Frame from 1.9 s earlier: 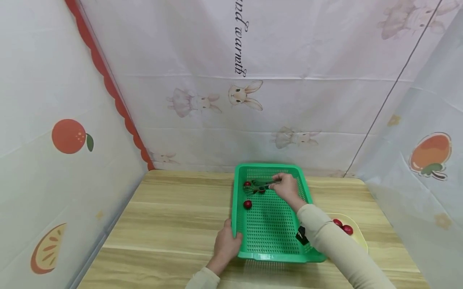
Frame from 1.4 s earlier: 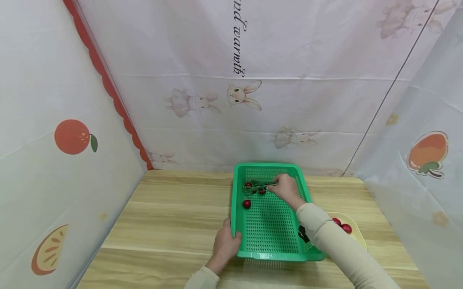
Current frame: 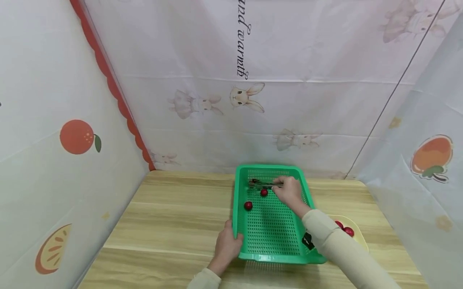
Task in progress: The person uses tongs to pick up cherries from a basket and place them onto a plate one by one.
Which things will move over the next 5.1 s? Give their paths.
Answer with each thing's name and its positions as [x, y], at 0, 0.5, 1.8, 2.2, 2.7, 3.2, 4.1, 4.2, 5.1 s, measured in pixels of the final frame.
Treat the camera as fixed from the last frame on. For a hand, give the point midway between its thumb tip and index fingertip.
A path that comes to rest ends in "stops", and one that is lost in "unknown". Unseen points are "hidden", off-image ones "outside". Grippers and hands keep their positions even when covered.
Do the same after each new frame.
green tongs: [266, 185] [279, 191] [286, 204] [286, 205] [285, 205] [288, 199] [287, 193] [285, 193] [283, 200]
red cherry: [254, 183] [260, 197] [297, 252] stops
right hand: [270, 184] [283, 190] [292, 201] [292, 203] [292, 202] [296, 197] [293, 190] [291, 189] [289, 194]

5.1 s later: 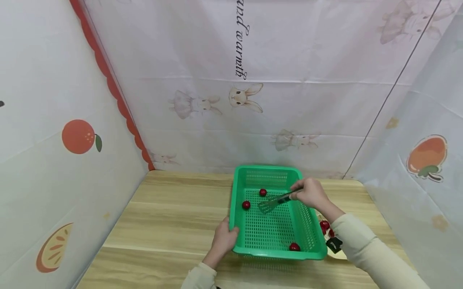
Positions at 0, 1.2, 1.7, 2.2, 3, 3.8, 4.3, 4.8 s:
green tongs: [281, 199] [274, 191] [274, 191] [274, 189] [278, 188] [296, 193] [305, 198] [316, 204]
red cherry: [263, 193] [262, 193] [262, 193] [264, 189] [266, 187] [279, 189] [284, 191] [293, 193]
right hand: [287, 193] [280, 192] [280, 192] [279, 185] [282, 186] [303, 196] [313, 201] [325, 207]

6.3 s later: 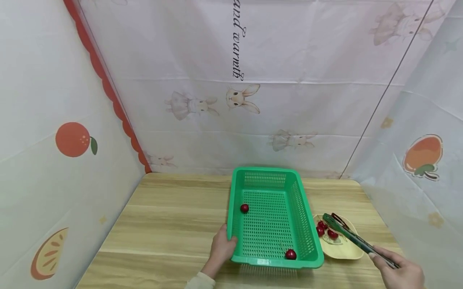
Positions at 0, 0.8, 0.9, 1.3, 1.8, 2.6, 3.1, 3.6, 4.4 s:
green tongs: [356, 238] [362, 241] [362, 241] [355, 230] [337, 217] [301, 205] [280, 200] [270, 202] [264, 205]
red cherry: [333, 219] [340, 225] [341, 227] [346, 229] stops
right hand: [368, 249] [379, 249] [379, 248] [370, 240] [351, 227] [312, 209] [289, 201] [276, 200] [269, 201]

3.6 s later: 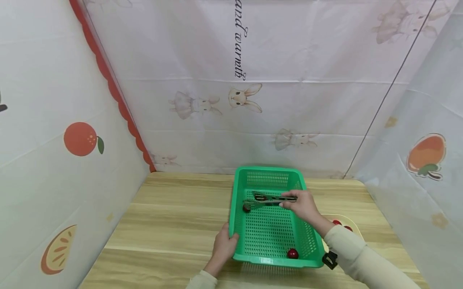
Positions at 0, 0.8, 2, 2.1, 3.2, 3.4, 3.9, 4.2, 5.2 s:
green tongs: [271, 201] [265, 204] [263, 203] [263, 204] [294, 201] [302, 204] [320, 208] [332, 212] [361, 247]
red cherry: [247, 208] [247, 208] [248, 205] [248, 204] [270, 196] [276, 197] [290, 197] [299, 197] [329, 224]
right hand: [277, 199] [270, 200] [268, 202] [268, 202] [302, 202] [311, 205] [331, 212] [342, 217] [378, 255]

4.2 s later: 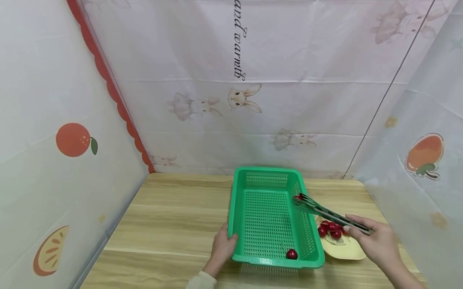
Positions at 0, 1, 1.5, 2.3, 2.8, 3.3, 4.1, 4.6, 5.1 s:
green tongs: [331, 215] [360, 251] [359, 245] [357, 236] [334, 223] [312, 218] [296, 231] [291, 236] [290, 235]
red cherry: [298, 199] [328, 227] [328, 232] [329, 240] stops
right hand: [342, 221] [378, 260] unknown

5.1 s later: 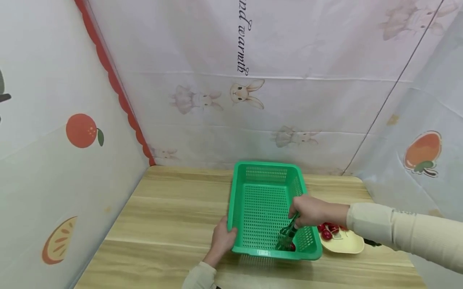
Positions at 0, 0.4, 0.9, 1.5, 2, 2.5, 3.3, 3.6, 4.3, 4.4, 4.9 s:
green tongs: [289, 230] [293, 232] [297, 230] [296, 230] [287, 220] [286, 223] [288, 227] [289, 227] [298, 227] [301, 228] [314, 230]
red cherry: [292, 247] [292, 247] [292, 246] [291, 240] [277, 229] [273, 230] [275, 229] [275, 228] [278, 223] [280, 222] [289, 217]
right hand: [289, 224] [292, 225] [297, 222] [295, 221] [289, 214] [288, 216] [292, 222] [293, 224] [306, 228] [308, 231] [324, 237]

